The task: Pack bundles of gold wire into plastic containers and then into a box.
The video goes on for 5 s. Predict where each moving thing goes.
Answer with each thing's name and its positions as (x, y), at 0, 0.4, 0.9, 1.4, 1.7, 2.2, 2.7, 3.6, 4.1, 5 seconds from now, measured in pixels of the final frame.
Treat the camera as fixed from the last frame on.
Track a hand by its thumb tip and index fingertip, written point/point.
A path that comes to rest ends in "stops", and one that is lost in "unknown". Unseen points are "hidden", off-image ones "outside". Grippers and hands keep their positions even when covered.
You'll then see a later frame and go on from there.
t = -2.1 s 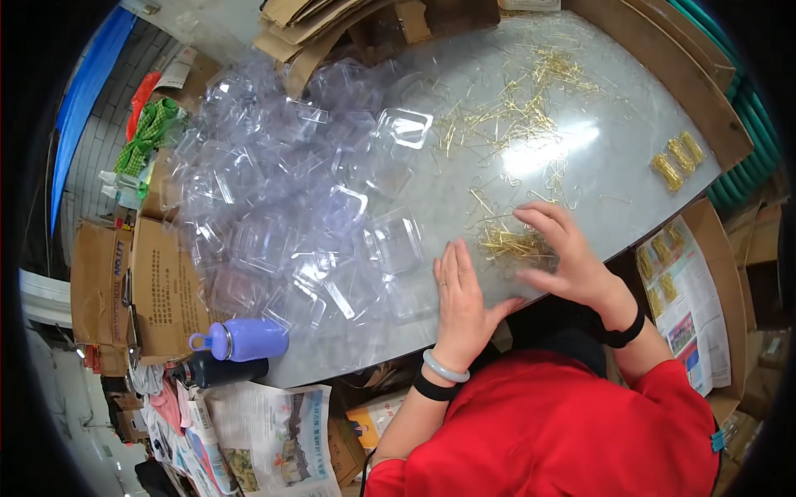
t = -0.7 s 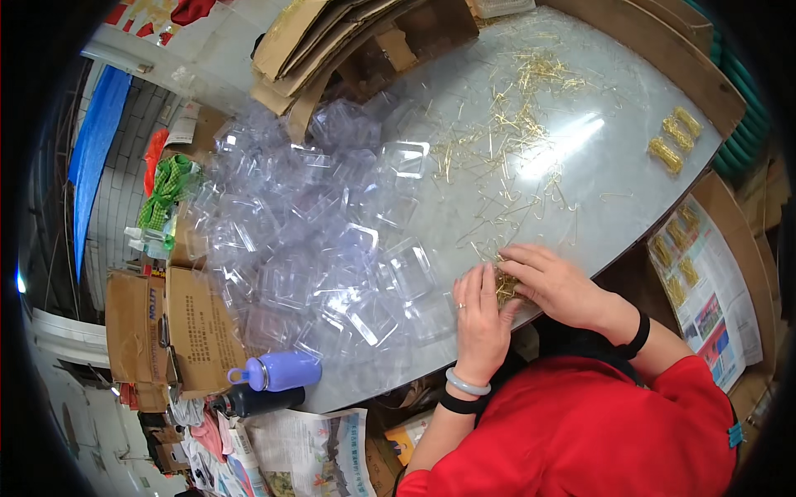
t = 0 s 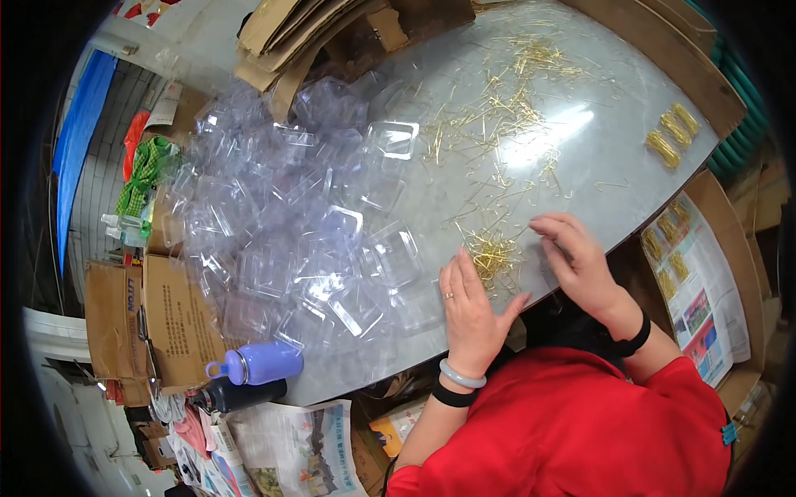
bunch of gold wire hooks: (493, 256) (496, 253) (507, 266) (509, 283) (504, 278) (511, 275) (503, 272) (512, 273) (502, 270) (507, 266)
left hand: (522, 292)/(463, 251) (501, 288)/(480, 256) (520, 297)/(495, 259) (514, 302)/(500, 270) (513, 295)/(482, 256) (512, 294)/(495, 257) (514, 285)/(461, 247) (509, 292)/(477, 242) (492, 308)/(469, 273) (502, 286)/(482, 260)
right hand: (544, 252)/(532, 226) (545, 256)/(541, 229) (526, 252)/(513, 237) (508, 264)/(491, 259) (537, 284)/(523, 260) (515, 250)/(494, 231) (538, 262)/(516, 242) (522, 298)/(502, 248) (530, 283)/(509, 249) (529, 277)/(514, 241)

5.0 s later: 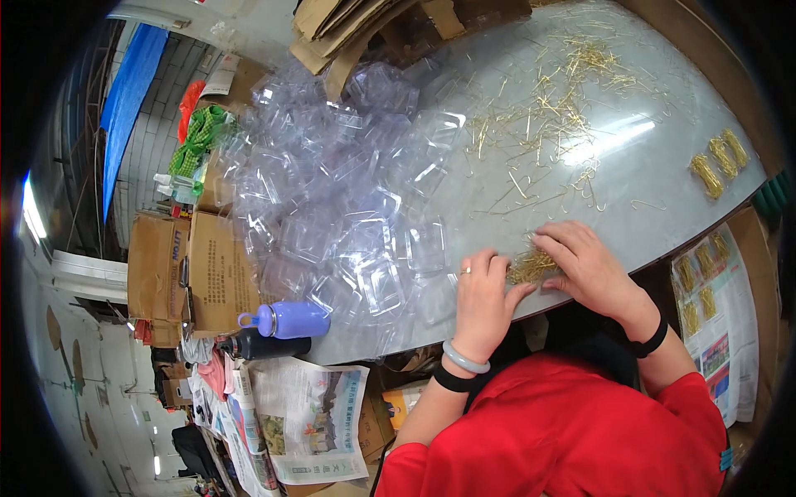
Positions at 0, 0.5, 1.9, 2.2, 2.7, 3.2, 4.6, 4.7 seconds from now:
bunch of gold wire hooks: (531, 266) (539, 265) (549, 266) (539, 261) (530, 269) (533, 267) (534, 255) (534, 255)
left hand: (524, 284)/(508, 256) (527, 294)/(519, 261) (543, 286)/(531, 250) (534, 289)/(520, 248) (535, 290)/(514, 240) (528, 287)/(509, 237) (437, 346)/(413, 339) (406, 349)/(372, 346)
right hand: (551, 281)/(539, 243) (550, 274)/(545, 239) (571, 278)/(570, 238) (568, 266)/(562, 213) (549, 280)/(533, 247) (541, 277)/(535, 222) (563, 267)/(539, 234) (561, 266)/(539, 231)

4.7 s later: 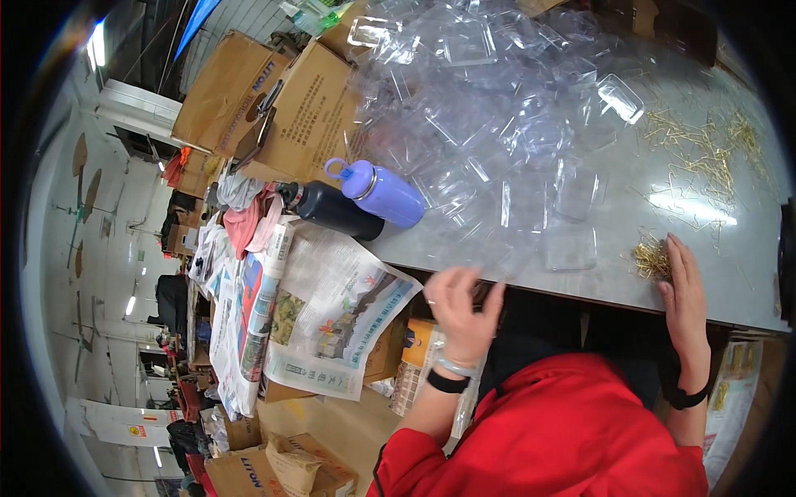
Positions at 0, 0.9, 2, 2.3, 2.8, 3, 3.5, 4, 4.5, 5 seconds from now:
bunch of gold wire hooks: (652, 258) (646, 259) (620, 271) (617, 280) (606, 348) (641, 293) (649, 276) (655, 283) stops
clear plastic clamshell container: (498, 256) (486, 297) (601, 338) (606, 328) (607, 345) (638, 293) (648, 278) (656, 287) stops
left hand: (502, 285)/(474, 264) (485, 312)/(456, 272) (592, 332)/(595, 317) (601, 323)/(611, 312) (600, 355)/(617, 316) (631, 304)/(635, 259) (641, 295)/(636, 234) (636, 301)/(645, 257) (644, 307)/(654, 259) (645, 309)/(657, 262)
right hand: (666, 282)/(668, 241) (663, 281)/(661, 248) (640, 285)/(632, 254) (640, 293)/(629, 265) (623, 358)/(618, 334) (654, 308)/(652, 280) (659, 296)/(665, 258) (665, 301)/(679, 245) (670, 315)/(686, 279) (679, 304)/(681, 291)

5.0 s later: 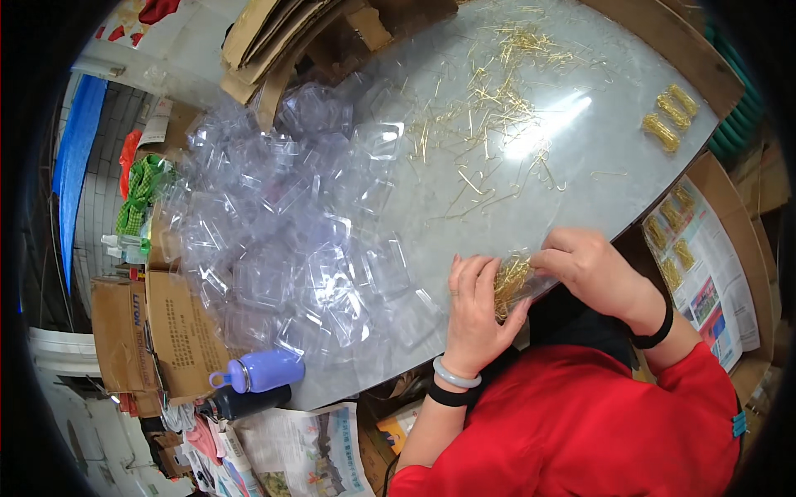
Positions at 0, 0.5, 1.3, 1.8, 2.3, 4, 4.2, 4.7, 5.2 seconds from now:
right hand: (552, 270)/(541, 262) (550, 267)/(541, 258) (538, 270)/(537, 254) (536, 276)/(535, 259) (542, 265)/(544, 259) (523, 266)/(530, 259) (525, 274)/(526, 264) (524, 284)/(534, 273) (514, 259)/(508, 248)

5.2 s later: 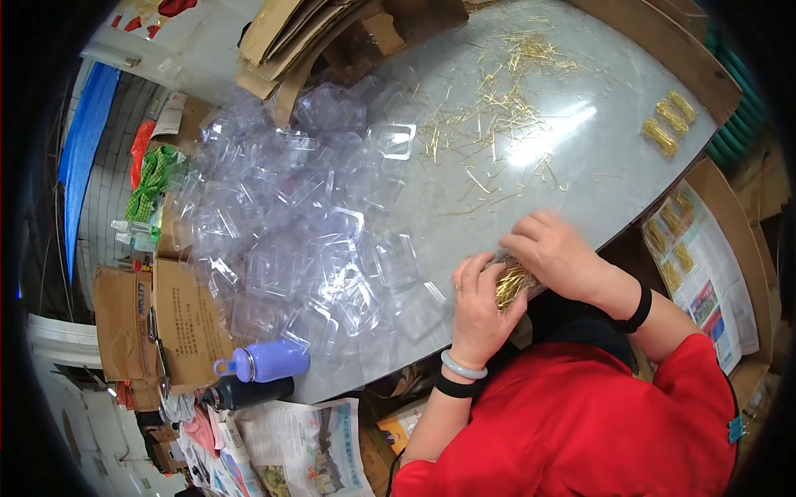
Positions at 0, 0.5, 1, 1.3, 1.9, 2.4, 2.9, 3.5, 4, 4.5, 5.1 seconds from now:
bunch of gold wire hooks: (512, 283) (515, 250) (508, 252) (508, 254) (512, 256) (514, 251) (513, 252) (516, 253) (516, 254) (514, 252) (510, 250)
clear plastic clamshell container: (516, 281) (519, 258) (515, 255) stops
left hand: (519, 288)/(502, 265) (514, 286)/(495, 253) (527, 275)/(486, 238) (528, 277)/(490, 238) (528, 275)/(491, 239) (527, 275)/(491, 237) (525, 275)/(486, 236) (526, 275)/(485, 233) (523, 275)/(488, 233) (522, 275)/(488, 235) (512, 274)/(487, 235)
right hand: (518, 256)/(511, 245) (545, 241)/(551, 240) (550, 236)/(551, 232) (537, 255)/(533, 241) (525, 234)/(523, 227) (523, 214)/(523, 210) (505, 209)/(506, 205) (514, 216)/(516, 212) (541, 231)/(538, 228) (531, 241)/(531, 236) (536, 254)/(536, 246)

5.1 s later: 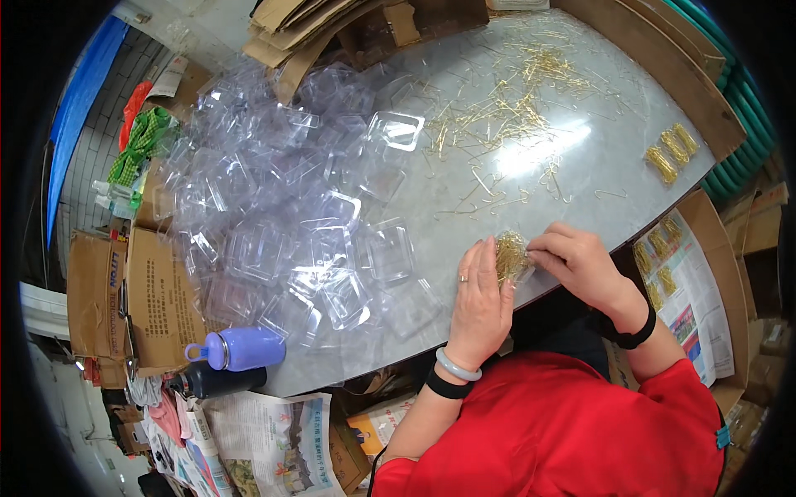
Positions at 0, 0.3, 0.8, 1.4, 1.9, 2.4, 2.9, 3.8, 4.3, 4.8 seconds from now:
bunch of gold wire hooks: (510, 255) (511, 256) (514, 256) (519, 258) (516, 263) (516, 264) (514, 263) (507, 274) (503, 279) (501, 272)
clear plastic clamshell container: (514, 258) (516, 259) (517, 260) (523, 262) (522, 267) (522, 268) (521, 267) (512, 275) (507, 279) (504, 272)
left hand: (510, 279)/(490, 238) (502, 278)/(491, 238) (508, 284)/(495, 240) (511, 283)/(501, 239) (512, 285)/(497, 241) (515, 285)/(501, 241) (514, 287)/(496, 242) (518, 291)/(493, 247) (512, 293)/(487, 250) (511, 290)/(481, 252)
right hand: (535, 262)/(536, 254) (530, 285)/(534, 283) (540, 260)/(540, 252) (530, 233)/(530, 228) (533, 285)/(541, 275) (536, 259)/(532, 246) (523, 271)/(526, 227) (526, 283)/(526, 249) (515, 288)/(514, 254) (526, 274)/(517, 240)

